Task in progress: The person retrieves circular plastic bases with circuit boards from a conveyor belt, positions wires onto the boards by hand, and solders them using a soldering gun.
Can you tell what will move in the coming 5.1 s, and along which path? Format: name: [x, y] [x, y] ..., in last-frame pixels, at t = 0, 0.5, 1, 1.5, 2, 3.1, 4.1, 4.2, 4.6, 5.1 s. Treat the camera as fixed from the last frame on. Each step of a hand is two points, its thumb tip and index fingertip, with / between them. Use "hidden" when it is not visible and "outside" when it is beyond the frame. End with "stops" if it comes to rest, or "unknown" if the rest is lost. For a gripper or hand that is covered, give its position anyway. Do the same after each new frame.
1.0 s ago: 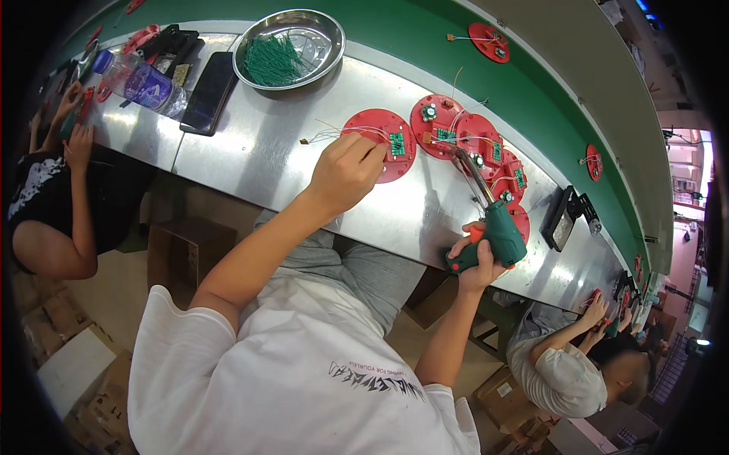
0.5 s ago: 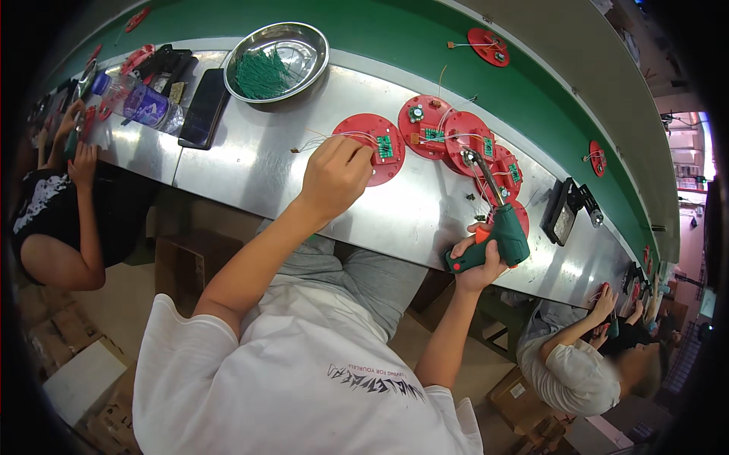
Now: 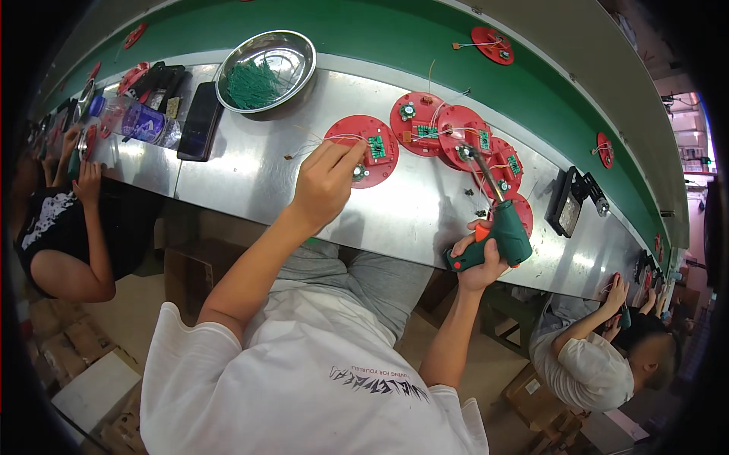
green soldering gun: [507, 230] [454, 221] [454, 215] [473, 222] [494, 225] [516, 243] [536, 290] [536, 293] [541, 281] [549, 273]
red round base with circuit board: [362, 150] [363, 151] [363, 151] [363, 151] [363, 151] [363, 154] [536, 54] stops
red round base with circuit board: [492, 45] [492, 45] [492, 45] [492, 45] [492, 45] [492, 45] [573, 105] [570, 110] [523, 59] [353, 169]
left hand: [352, 164]/[364, 144] [357, 159]/[359, 153] [359, 161]/[359, 156] [359, 161]/[360, 156] [359, 161]/[360, 155] [364, 153]/[367, 114] [571, 102]/[564, 95] [569, 98]/[561, 90] [504, 17]/[503, 25] [335, 126]/[335, 133]
right hand: [492, 240]/[484, 220] [435, 236]/[437, 213] [434, 232]/[433, 213] [451, 236]/[454, 210] [479, 235]/[469, 219] [504, 251]/[498, 230] [529, 285]/[524, 269] [528, 287]/[525, 270] [534, 272]/[527, 257] [544, 265]/[535, 247]

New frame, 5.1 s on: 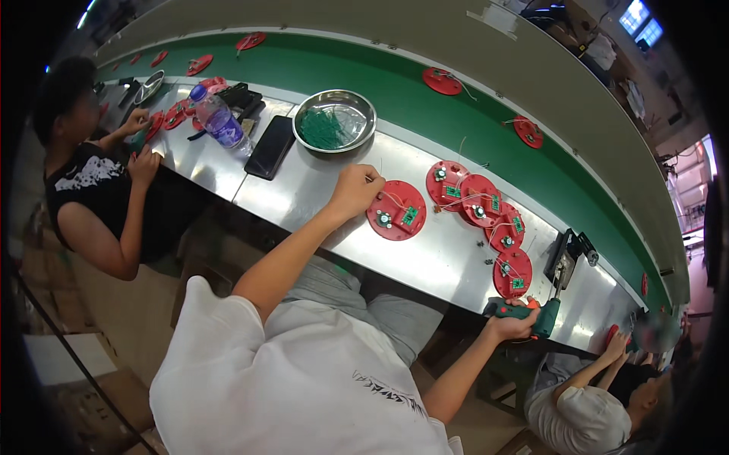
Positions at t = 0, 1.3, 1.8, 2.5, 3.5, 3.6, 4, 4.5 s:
green soldering gun: [546, 317] [545, 307] [518, 302] [437, 295] [455, 296] [459, 298] [465, 310] [465, 303]
thin green wire: hidden hidden [349, 174] [387, 213] [387, 215] [391, 214] [406, 214] hidden
left hand: [383, 178]/[381, 183] [338, 103]/[339, 99] [353, 143]/[356, 139] [377, 215]/[380, 211] [380, 219]/[383, 215] [385, 219]/[386, 215] [394, 222]/[401, 210] [400, 223]/[412, 210]
right hand: [541, 310]/[533, 296] [537, 309]/[528, 295] [505, 306]/[503, 292] [419, 304]/[421, 287] [433, 304]/[440, 284] [437, 304]/[445, 285] [446, 313]/[452, 296] [444, 309]/[453, 290]

